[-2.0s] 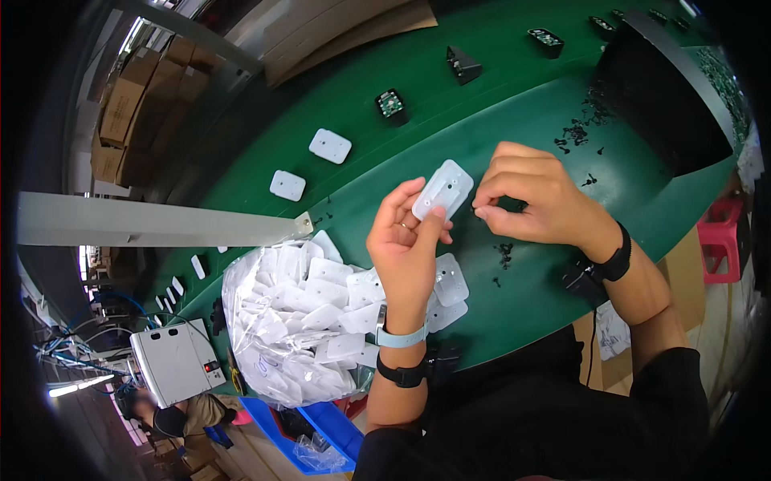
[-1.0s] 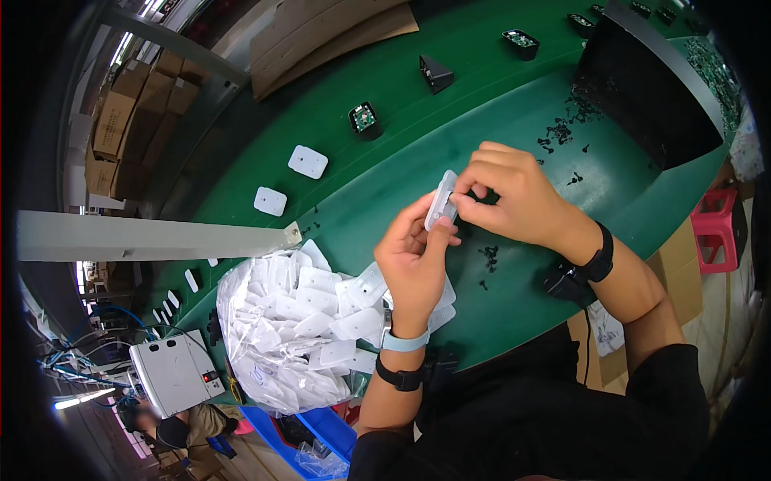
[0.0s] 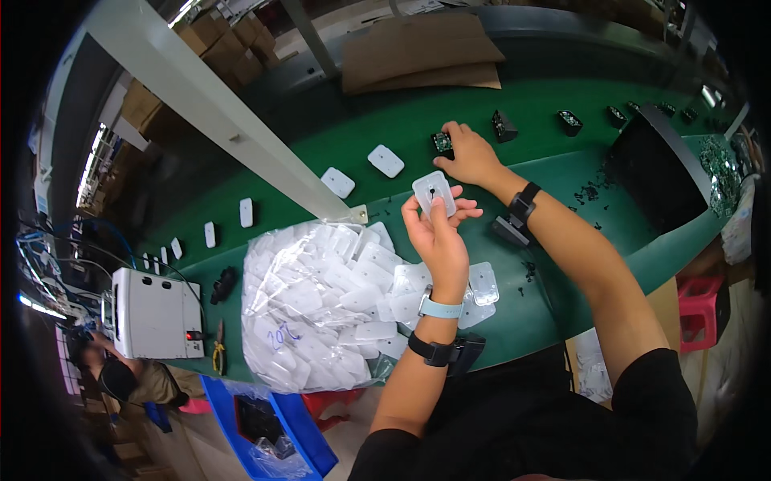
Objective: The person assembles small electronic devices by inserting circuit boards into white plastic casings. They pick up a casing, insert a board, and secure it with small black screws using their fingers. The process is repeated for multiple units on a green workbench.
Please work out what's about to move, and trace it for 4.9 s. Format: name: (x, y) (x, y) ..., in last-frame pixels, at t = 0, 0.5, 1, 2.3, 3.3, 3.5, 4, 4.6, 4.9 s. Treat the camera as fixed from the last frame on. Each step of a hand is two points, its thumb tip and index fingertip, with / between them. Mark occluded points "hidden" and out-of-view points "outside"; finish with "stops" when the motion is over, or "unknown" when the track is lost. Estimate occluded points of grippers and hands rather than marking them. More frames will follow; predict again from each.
white plastic cover: (434, 195) (462, 193) (488, 196) (490, 198) (456, 178) (435, 150) stops
white plastic cover: hidden hidden hidden hidden hidden hidden hidden (464, 217) (457, 203)
black housing with circuit board: (443, 144) (514, 183) (506, 208) (495, 197) (459, 148) (452, 140) hidden hidden hidden
small black plastic button: (432, 192) (456, 192) (479, 199) hidden hidden hidden hidden hidden hidden
left hand: (437, 198)/(435, 188) (437, 197)/(451, 176) (473, 204)/(474, 187) (494, 220)/(474, 191) (471, 209)/(449, 190) (443, 269)/(427, 245) (454, 286)/(447, 254) (482, 230)/(461, 197) (475, 208)/(451, 184)
right hand: (440, 160)/(448, 133) (534, 179)/(507, 158) (506, 203)/(502, 185) (502, 208)/(499, 185) (467, 177)/(462, 158) (443, 149)/(441, 130) (508, 216)/(508, 213) (516, 292)/(519, 286) (514, 281)/(516, 278)

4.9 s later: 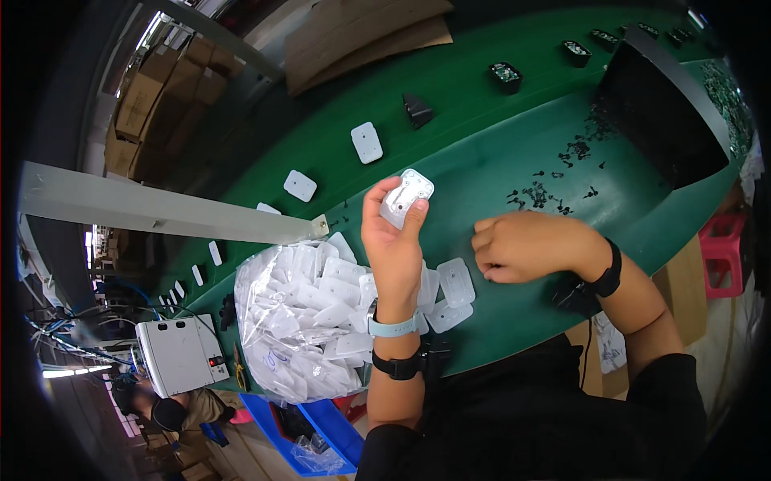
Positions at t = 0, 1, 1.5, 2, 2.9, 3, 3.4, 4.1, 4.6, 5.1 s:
white plastic cover: (407, 198) (461, 215) (471, 208) (461, 209) (513, 130) (515, 136) (540, 156) (520, 184) (499, 201) (494, 219)
black housing with circuit board: (417, 111) (417, 111) (417, 111) (417, 111) (412, 116) (433, 131) (487, 184) (469, 197) (441, 190) (435, 205)
small black plastic button: hidden (464, 216) (471, 204) (461, 204) (512, 124) (514, 129) (538, 149) (518, 177) (497, 195) (492, 214)
left hand: (429, 201)/(398, 177) (476, 231)/(471, 228) (467, 220)/(468, 193) (452, 210)/(462, 199) (418, 127)/(404, 115) (435, 151)/(410, 123) (467, 220)/(462, 187) (454, 237)/(450, 199) (443, 211)/(411, 164) (440, 221)/(418, 171)
right hand: (496, 271)/(498, 267) (478, 217)/(477, 210) (473, 202)/(466, 182) (469, 230)/(452, 178) (528, 131)/(493, 101) (538, 137)/(491, 103) (581, 161)/(498, 121) (559, 190)/(477, 159) (529, 215)/(463, 173) (518, 242)/(459, 195)

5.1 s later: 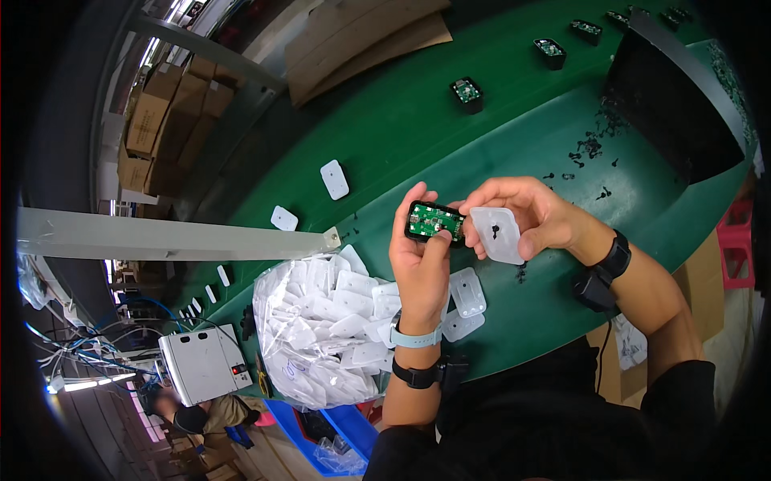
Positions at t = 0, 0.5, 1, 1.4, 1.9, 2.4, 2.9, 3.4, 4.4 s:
white plastic cover: (498, 234) (495, 235) (487, 196) (467, 195) (465, 194) (454, 211) (435, 198) (374, 145) (345, 169)
black housing with circuit board: (435, 224) (434, 228) (443, 203) (454, 203) (452, 200) (437, 194) hidden hidden hidden
small black plastic button: (495, 230) (492, 231) (485, 189) hidden hidden hidden hidden hidden hidden
left hand: (446, 233)/(421, 183) (441, 233)/(424, 196) (429, 217)/(415, 183) (454, 224)/(425, 190) (451, 224)/(424, 191) (443, 217)/(429, 184) (430, 217)/(403, 197) (407, 317)/(392, 304) (452, 235)/(430, 215)
right hand: (522, 259)/(461, 210) (514, 259)/(458, 209) (500, 211)/(464, 163) (474, 226)/(460, 181) (472, 229)/(464, 186) (473, 224)/(462, 176) (455, 204)/(436, 179) (378, 142)/(378, 122) (533, 274)/(533, 268)

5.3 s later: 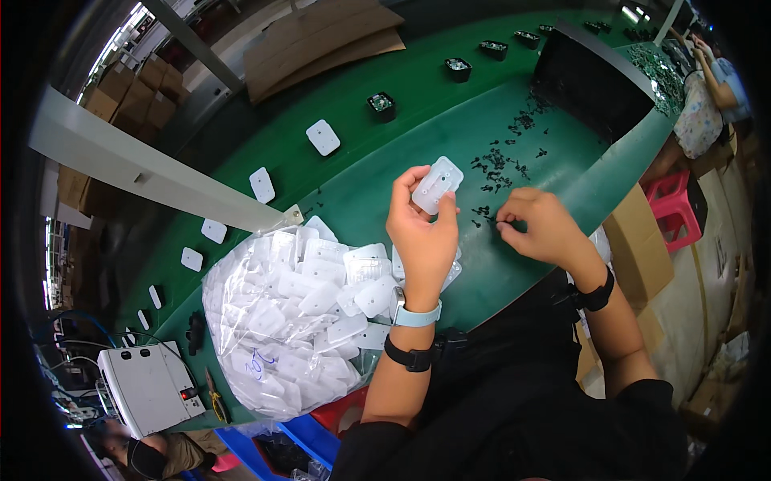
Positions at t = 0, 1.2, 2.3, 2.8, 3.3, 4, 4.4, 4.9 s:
white plastic cover: (437, 185) (420, 188) (416, 187) (377, 179) (383, 179) (411, 174) stops
black housing with circuit board: (381, 107) (381, 107) (381, 107) (363, 112) (430, 177) stops
small black plastic button: hidden (428, 180) hidden (376, 175) (381, 175) hidden hidden hidden
left hand: (451, 191)/(428, 168) (431, 199)/(416, 172) (422, 184)/(423, 176) (378, 180)/(381, 171) (368, 186)/(384, 164) (412, 189)/(407, 173) (422, 192)/(409, 170) (422, 197)/(405, 171)
right hand: (505, 228)/(508, 222) (438, 182)/(441, 176) (432, 184)/(415, 168) (365, 119)/(357, 105) (444, 170)/(424, 142) (437, 169)/(422, 148) (436, 175)/(421, 150) (439, 182)/(425, 155)

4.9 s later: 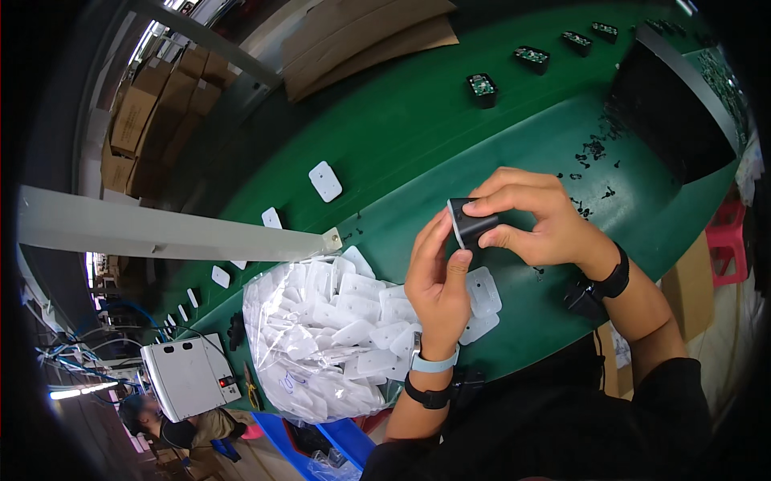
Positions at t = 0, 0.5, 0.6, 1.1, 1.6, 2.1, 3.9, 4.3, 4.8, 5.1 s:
white plastic cover: (455, 224) (455, 227) (446, 224) (464, 224) (463, 227) (469, 221) (462, 230) (466, 229) (471, 236) (468, 239)
black housing with circuit board: (476, 221) (472, 220) (460, 212) (466, 198) (444, 220) (448, 219) (489, 279) stops
small black plastic button: hidden hidden hidden hidden hidden hidden (475, 219) (470, 224) (472, 233) (473, 234)
left hand: (464, 249)/(449, 217) (471, 248)/(449, 219) (463, 244)/(437, 217) (453, 237)/(438, 214) (435, 236)/(434, 214) (452, 238)/(420, 213) (456, 240)/(468, 253) (462, 245)/(472, 252) (455, 246)/(469, 249) (453, 248)/(465, 252)
right hand: (484, 239)/(470, 211) (482, 230)/(465, 209) (475, 226)/(457, 204) (472, 235)/(460, 195) (473, 226)/(451, 190) (466, 237)/(444, 192) (487, 221)/(492, 212) (484, 223)/(488, 215) (482, 234)/(483, 214) (483, 235)/(482, 221)

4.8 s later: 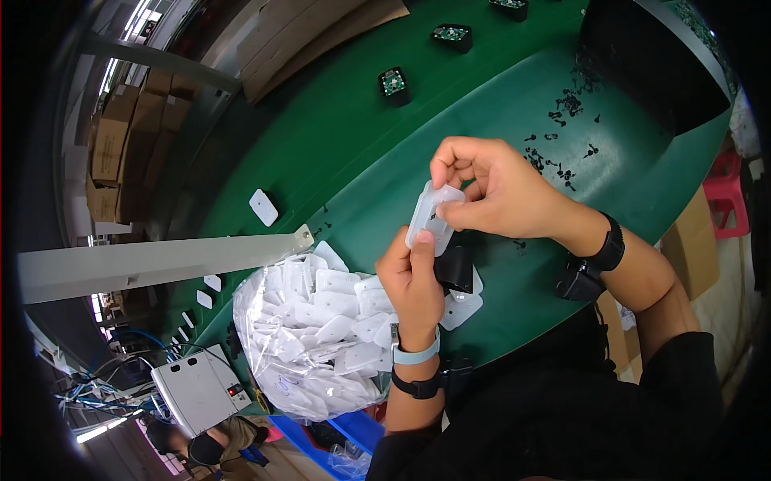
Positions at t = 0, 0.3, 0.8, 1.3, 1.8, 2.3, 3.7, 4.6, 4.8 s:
white plastic cover: (435, 218) (432, 221) (433, 222) (433, 222) (436, 223) (422, 224) (419, 205) (413, 212) (348, 178)
black housing with circuit board: (455, 268) (455, 268) (455, 268) (455, 268) (455, 268) (455, 268) (399, 210) (381, 218) hidden
left hand: (420, 230)/(438, 230) (418, 232)/(434, 234) (422, 234)/(437, 238) (424, 232)/(435, 242) (430, 231)/(436, 244) (397, 230)/(425, 219) (414, 225)/(376, 198) (381, 216)/(380, 192) (366, 235)/(322, 224)
right hand: (445, 214)/(444, 192) (446, 215)/(443, 200) (448, 217)/(452, 206) (445, 220)/(451, 209) (445, 224)/(455, 208) (448, 235)/(412, 183) (427, 227)/(404, 180) (414, 220)/(394, 183) (344, 182)/(339, 159)

